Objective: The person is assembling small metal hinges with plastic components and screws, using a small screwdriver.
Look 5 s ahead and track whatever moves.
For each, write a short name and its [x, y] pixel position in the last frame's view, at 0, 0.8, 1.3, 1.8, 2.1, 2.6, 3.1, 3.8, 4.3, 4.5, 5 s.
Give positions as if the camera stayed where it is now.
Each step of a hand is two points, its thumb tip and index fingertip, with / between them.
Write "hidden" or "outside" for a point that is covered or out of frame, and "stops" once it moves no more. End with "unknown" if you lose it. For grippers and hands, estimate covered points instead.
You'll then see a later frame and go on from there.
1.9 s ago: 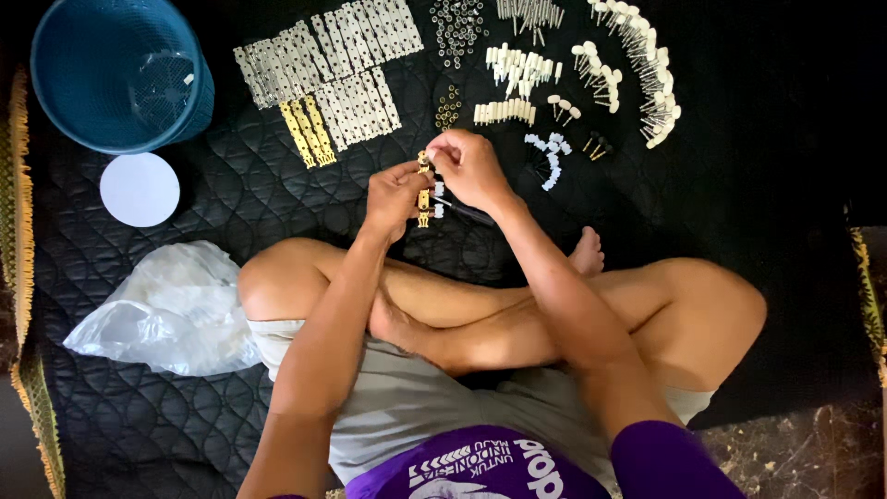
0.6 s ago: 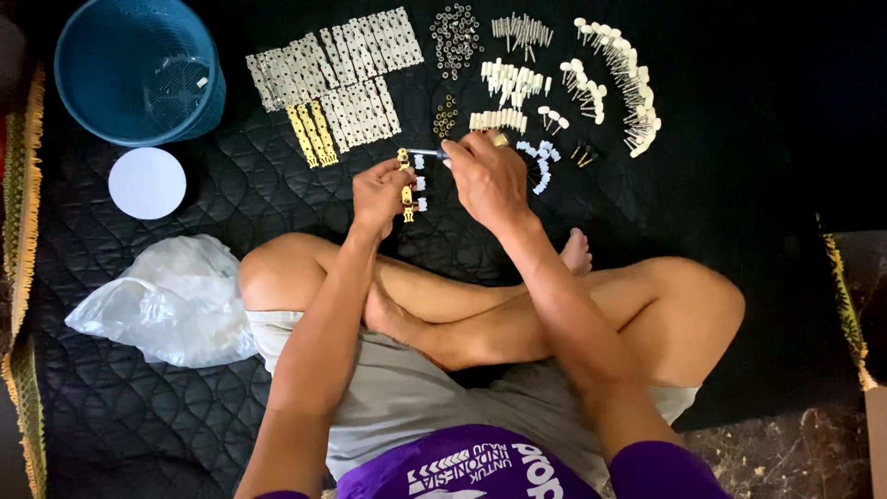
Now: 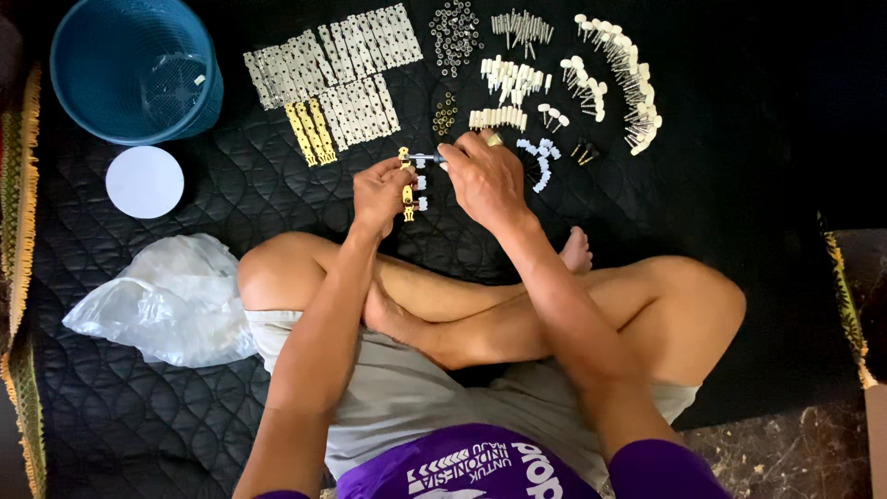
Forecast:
gold metal hinge plate with white plastic parts: [409, 184] [398, 169] [399, 167] [402, 167] [401, 166] [400, 166] [400, 164] [399, 175] stops
left hand: [410, 170]/[405, 164] [398, 166]/[385, 148] [395, 167]/[381, 147] [397, 168]/[383, 150] [397, 168]/[384, 150] [396, 166]/[381, 148] [395, 167]/[379, 149] [393, 168]/[387, 154] stops
right hand: [448, 160]/[441, 151] [439, 169]/[440, 160] [441, 173]/[447, 172] [439, 174]/[446, 170] [446, 174]/[453, 172] [448, 178]/[448, 161] [445, 174]/[451, 164] [440, 180]/[445, 163] [446, 173]/[450, 169] [443, 175]/[443, 162] [441, 174]/[444, 163]

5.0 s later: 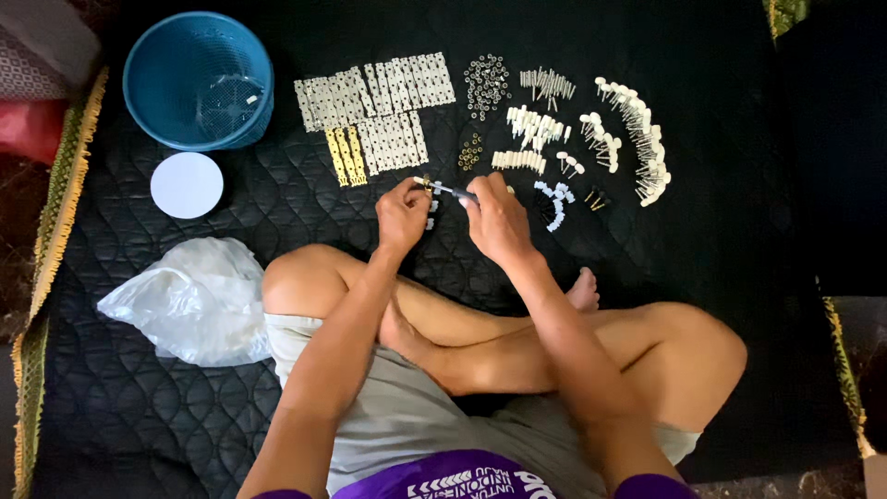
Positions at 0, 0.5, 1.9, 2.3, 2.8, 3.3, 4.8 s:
left hand: [418, 195]/[420, 185] [422, 198]/[416, 184] [420, 196]/[408, 171] [419, 194]/[408, 170] [419, 195]/[409, 171] [421, 191]/[409, 171] [430, 186]/[429, 177]
right hand: [466, 203]/[471, 194] [468, 201]/[471, 196] [452, 218]/[454, 200] [454, 212]/[451, 204] [455, 208]/[450, 205] [457, 204]/[451, 202] [446, 208]/[446, 195]

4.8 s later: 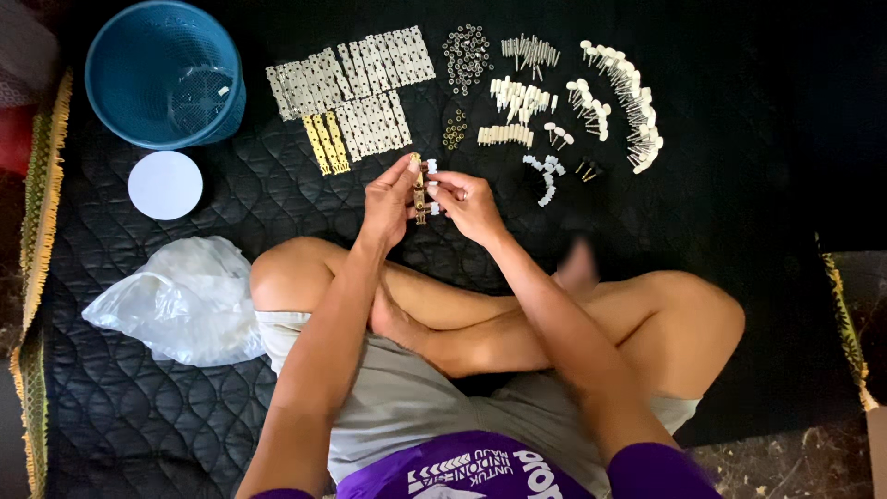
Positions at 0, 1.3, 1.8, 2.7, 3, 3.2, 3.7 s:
gold metal hinge plate with white plastic parts: [421, 190] [424, 195] [440, 178] [429, 180] [432, 175] [406, 179] [224, 105]
left hand: [414, 169]/[412, 159] [423, 171]/[422, 164] [427, 187]/[428, 171] [432, 190]/[427, 167] [397, 179]/[405, 161] [389, 172]/[397, 165] [406, 174]/[417, 180]
right hand: [431, 191]/[430, 177] [441, 179]/[440, 168] [460, 162]/[458, 154] [439, 181]/[437, 171] [445, 172]/[439, 169] [420, 171]/[413, 167] [237, 94]/[228, 92]

